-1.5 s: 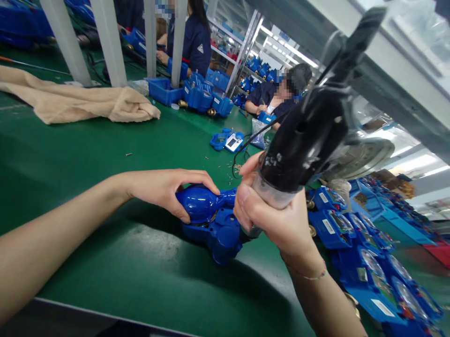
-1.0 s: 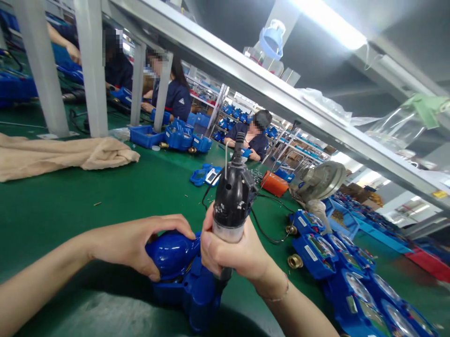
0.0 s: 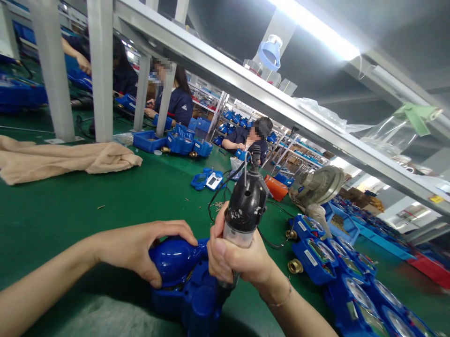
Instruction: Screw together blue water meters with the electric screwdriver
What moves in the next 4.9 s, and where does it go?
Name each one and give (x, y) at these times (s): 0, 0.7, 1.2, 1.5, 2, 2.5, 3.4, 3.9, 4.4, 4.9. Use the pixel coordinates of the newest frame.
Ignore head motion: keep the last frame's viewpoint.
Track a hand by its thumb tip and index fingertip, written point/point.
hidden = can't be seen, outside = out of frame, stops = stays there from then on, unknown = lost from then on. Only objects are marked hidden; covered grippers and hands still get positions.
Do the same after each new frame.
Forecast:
black and silver electric screwdriver: (243, 220) (250, 213) (295, 198) (260, 233) (251, 245) stops
blue water meter: (186, 281) (187, 282) (196, 278) (194, 272) (190, 277) (193, 257) (191, 252) (195, 246) (185, 245) (180, 271)
blue meter display cover: hidden hidden hidden hidden hidden (199, 240) (199, 232) (174, 189) (197, 185) (197, 185)
left hand: (158, 290)/(194, 247) (161, 282)/(193, 248) (170, 300)/(202, 251) (189, 287)/(205, 262) (170, 300)/(192, 251) (200, 241)/(207, 225) (214, 250)/(224, 221) (201, 203)/(193, 188) (205, 208)/(202, 206) (177, 249)/(169, 232)
right hand: (211, 248)/(217, 234) (212, 253)/(223, 237) (277, 194)/(279, 189) (252, 229)/(258, 223) (240, 244)/(246, 232) (212, 293)/(221, 218) (197, 272)/(216, 216) (201, 272)/(216, 216) (200, 270)/(215, 214) (248, 243)/(247, 231)

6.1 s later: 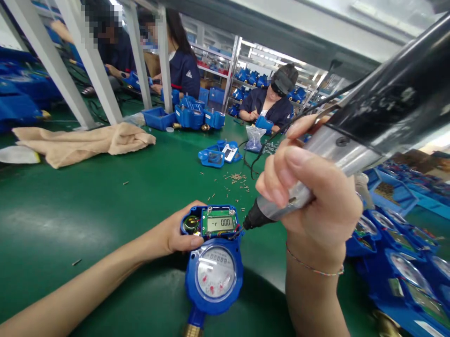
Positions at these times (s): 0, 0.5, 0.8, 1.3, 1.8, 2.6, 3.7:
black and silver electric screwdriver: (337, 150) (330, 148) (340, 159) (346, 161) (256, 108) (235, 110) (271, 209)
right hand: (287, 150)/(313, 136) (275, 155)/(297, 139) (295, 143)/(302, 161) unknown

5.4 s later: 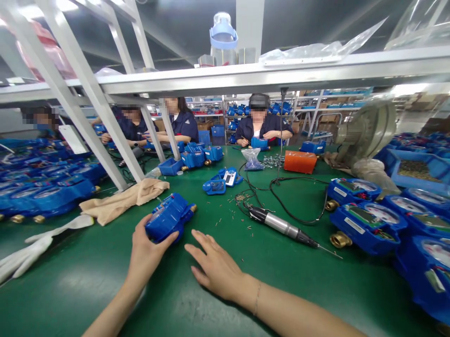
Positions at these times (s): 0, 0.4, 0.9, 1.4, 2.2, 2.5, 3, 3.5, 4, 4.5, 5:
black and silver electric screwdriver: (283, 227) (283, 227) (283, 227) (283, 227) (283, 227) (283, 227) (283, 227) (283, 227) (277, 223) (280, 184) (270, 183)
blue water meter: (169, 219) (150, 193) (145, 195) stops
blue water meter: (193, 157) (193, 157) (193, 157) (191, 164) (188, 178) (177, 202) (177, 230) (190, 253) (162, 282) (216, 256) (218, 255)
left hand: (175, 230)/(151, 214) (160, 194)/(134, 193) (185, 188)/(187, 176) unknown
right hand: (193, 269)/(186, 245) (211, 254)/(205, 242) (182, 266)/(175, 251) (201, 220)/(199, 212) (204, 218)/(201, 210) (209, 218)/(206, 210) (200, 255)/(201, 229) (237, 223)/(234, 221) (268, 225)/(267, 213) (272, 179)/(275, 181) (258, 192)/(264, 182)

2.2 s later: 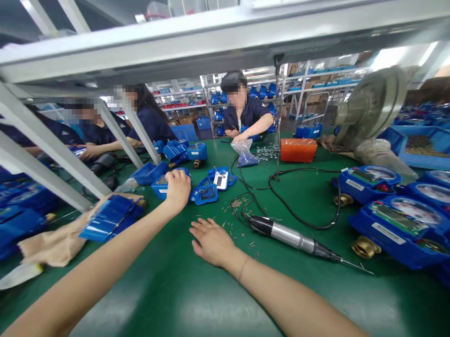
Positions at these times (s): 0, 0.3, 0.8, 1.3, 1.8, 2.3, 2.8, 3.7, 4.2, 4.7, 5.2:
black and silver electric screwdriver: (292, 238) (292, 238) (292, 238) (292, 238) (285, 233) (292, 195) (277, 195) hidden (326, 245) (335, 250) hidden
blue water meter: (171, 185) (157, 224) (155, 272) (179, 293) outside (211, 305) (214, 298) (225, 317) (225, 319) (227, 319) outside
left hand: (188, 184)/(185, 177) (178, 230)/(179, 218) (189, 247)/(196, 223) (180, 250)/(175, 253) (117, 298)/(133, 290) (177, 333)/(183, 292) outside/(190, 286) outside outside outside outside
right hand: (193, 241)/(190, 229) (200, 241)/(196, 228) (189, 310)/(189, 268) (237, 249)/(233, 244) (275, 237)/(271, 221) (279, 190)/(281, 187) (261, 209)/(267, 191) (331, 237)/(335, 210) (266, 251)/(277, 233) (277, 255)/(286, 237) (366, 239)/(379, 204)

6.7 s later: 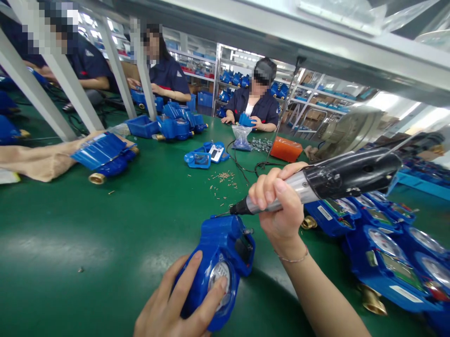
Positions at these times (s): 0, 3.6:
blue water meter: (219, 267) (198, 246)
left hand: (196, 298)/(224, 281) (196, 282)/(179, 255)

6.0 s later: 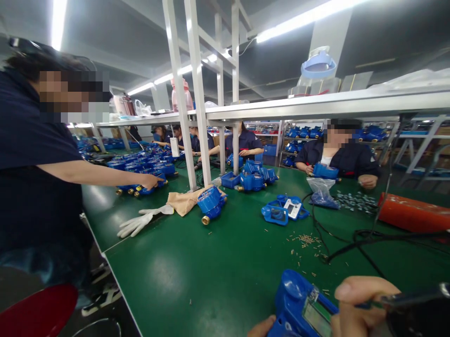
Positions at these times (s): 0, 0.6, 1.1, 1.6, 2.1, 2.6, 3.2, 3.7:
black and silver electric screwdriver: hidden hidden hidden hidden hidden (384, 288) (401, 308) (401, 308)
blue water meter: hidden hidden outside outside (275, 328) (265, 310) (264, 291) (278, 304)

